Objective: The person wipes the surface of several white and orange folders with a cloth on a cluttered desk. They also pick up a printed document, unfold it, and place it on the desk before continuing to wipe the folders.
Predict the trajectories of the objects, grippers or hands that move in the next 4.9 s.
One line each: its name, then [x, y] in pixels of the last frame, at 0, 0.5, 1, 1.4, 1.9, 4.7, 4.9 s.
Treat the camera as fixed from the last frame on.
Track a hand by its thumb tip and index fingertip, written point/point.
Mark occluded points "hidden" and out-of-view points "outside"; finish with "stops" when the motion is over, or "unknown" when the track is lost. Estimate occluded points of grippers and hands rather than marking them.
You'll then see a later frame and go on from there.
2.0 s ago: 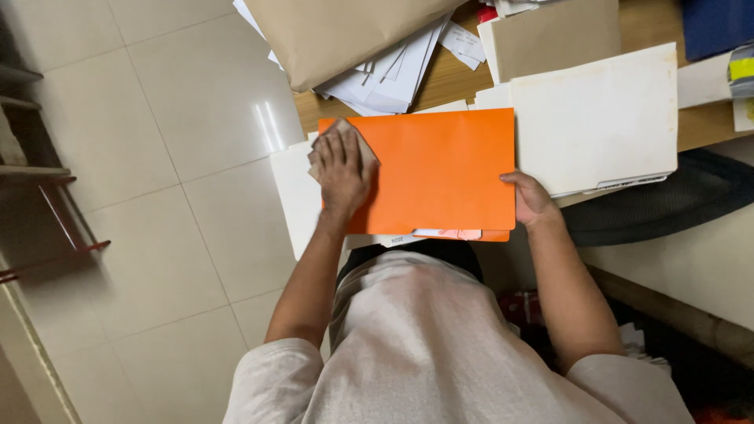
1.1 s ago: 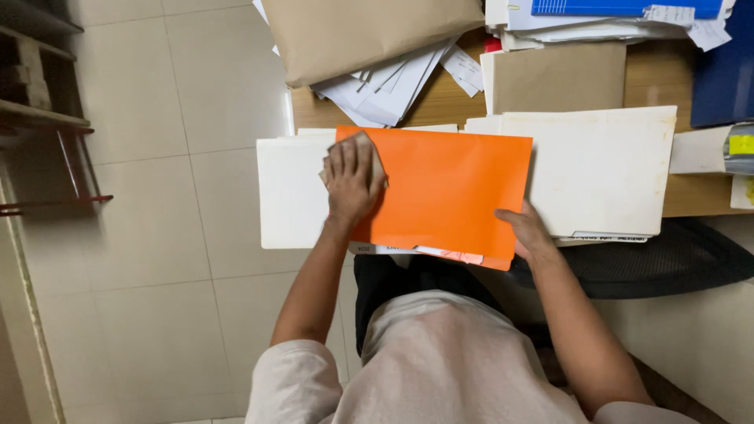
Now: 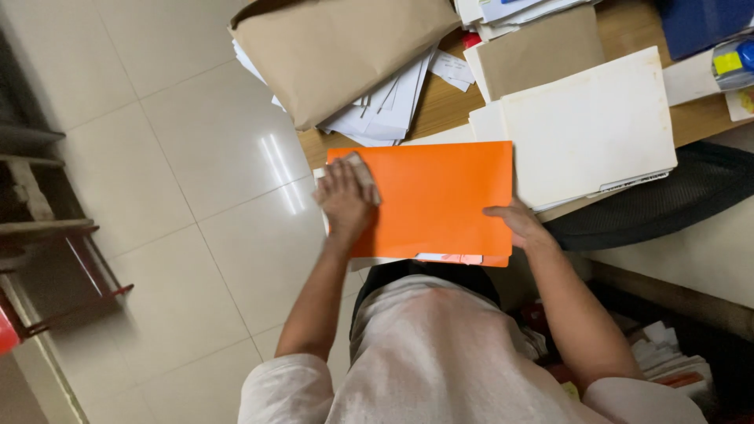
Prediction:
orange folder: [422, 203] [400, 201] [370, 205] stops
beige wiping cloth: [353, 179] [400, 171] [433, 186] [433, 186] [433, 186] [413, 202] [393, 208]
left hand: [370, 184]/[347, 161] [423, 184]/[411, 154] [532, 160]/[534, 133] [572, 116]/[570, 96] [566, 122]/[547, 98] [445, 225]/[441, 197] [418, 225]/[408, 197]
right hand: [484, 211]/[477, 194] [468, 204]/[468, 199] [678, 163]/[671, 173] outside outside outside [515, 250]/[511, 232]

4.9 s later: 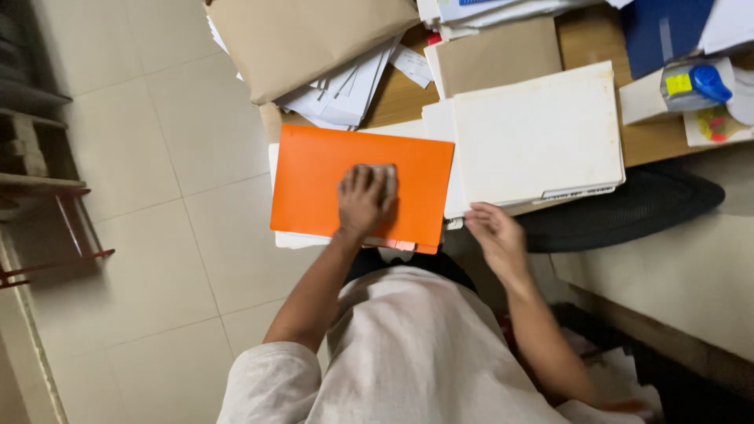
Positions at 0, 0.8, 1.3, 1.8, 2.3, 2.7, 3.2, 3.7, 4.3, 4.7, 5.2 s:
orange folder: [360, 188] [371, 172] [370, 171] [403, 188] [397, 191] [389, 188] [398, 177] [395, 182] [397, 185] [400, 182] [410, 181]
beige wiping cloth: [375, 184] [317, 165] [326, 171] [361, 168] [345, 144] [453, 155] [404, 200] [409, 210] [451, 163] [482, 139] [380, 160]
left hand: [391, 196]/[383, 169] [328, 182]/[307, 152] [335, 181]/[314, 155] [373, 177]/[361, 152] [370, 149]/[343, 127] [464, 170]/[457, 140] [406, 209]/[396, 185] [417, 225]/[419, 205] [463, 185]/[457, 154] [485, 157]/[482, 124] [400, 167]/[390, 144]
right hand: [470, 221]/[471, 205] [431, 196]/[428, 201] [418, 198]/[416, 183] [452, 214]/[449, 195] [459, 212]/[457, 194] [454, 211]/[453, 196] [458, 190]/[452, 178] [480, 172]/[449, 174] [491, 172]/[462, 173] [467, 199]/[462, 172] [474, 192]/[470, 171]

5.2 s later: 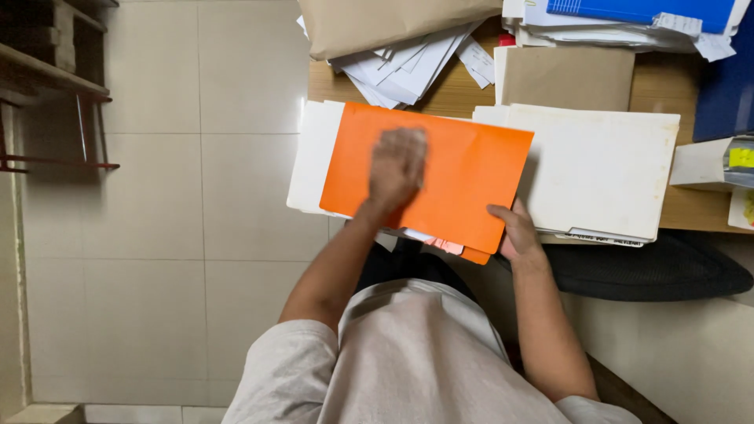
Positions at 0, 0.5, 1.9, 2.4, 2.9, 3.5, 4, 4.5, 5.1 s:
orange folder: [425, 179] [423, 183] [436, 183] [440, 149] [416, 129] [400, 133] [456, 183] [461, 175] [425, 169]
beige wiping cloth: [403, 148] [381, 126] [328, 145] [330, 118] [318, 113] [308, 128] [315, 156] [345, 174] [319, 126]
white printed document: hidden hidden hidden hidden [498, 189] [508, 174] [466, 121] stops
left hand: [423, 160]/[420, 133] [406, 142]/[394, 105] [343, 133]/[350, 127] [347, 128]/[353, 116] [335, 121]/[342, 110] [324, 128]/[331, 107] [328, 172]/[346, 161] [336, 176]/[354, 183] [336, 134]/[336, 123]
right hand: [490, 207]/[492, 185] [482, 209]/[488, 187] [504, 225]/[515, 195] [514, 184]/[523, 172] [505, 181]/[514, 170] [476, 190]/[469, 193] [471, 176]/[431, 163] [493, 169]/[457, 147] [517, 171]/[494, 133]

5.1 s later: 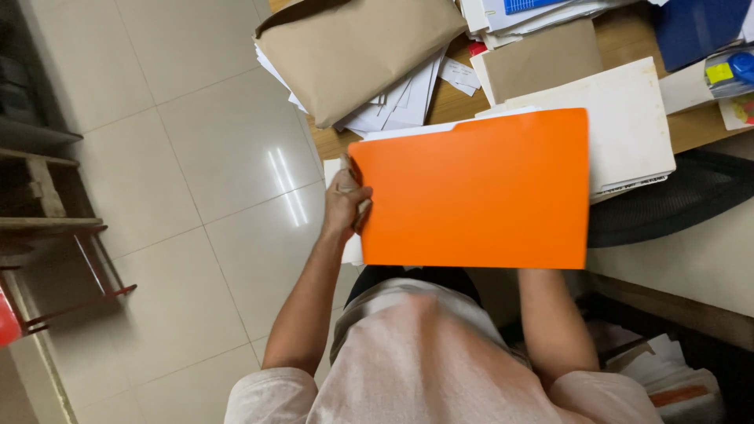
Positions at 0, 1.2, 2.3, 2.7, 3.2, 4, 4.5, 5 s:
orange folder: [474, 193] [449, 208] [452, 206] [449, 207] [457, 200] [441, 196] [444, 203] [443, 205]
beige wiping cloth: [352, 188] [406, 183] [486, 184] [480, 170] [417, 195] [440, 239] [497, 189] [431, 176]
left hand: [371, 190]/[366, 179] [437, 182]/[416, 162] [515, 200]/[519, 179] [513, 182]/[511, 158] [442, 203]/[431, 179] [460, 250]/[453, 229] [525, 203]/[527, 182] [449, 182]/[440, 162]
right hand: [568, 170]/[528, 143] [513, 190]/[500, 182] [557, 155]/[500, 168] [553, 158]/[498, 170] [518, 179]/[505, 169] [509, 177]/[498, 166] [547, 155]/[493, 167] [514, 177]/[500, 172]

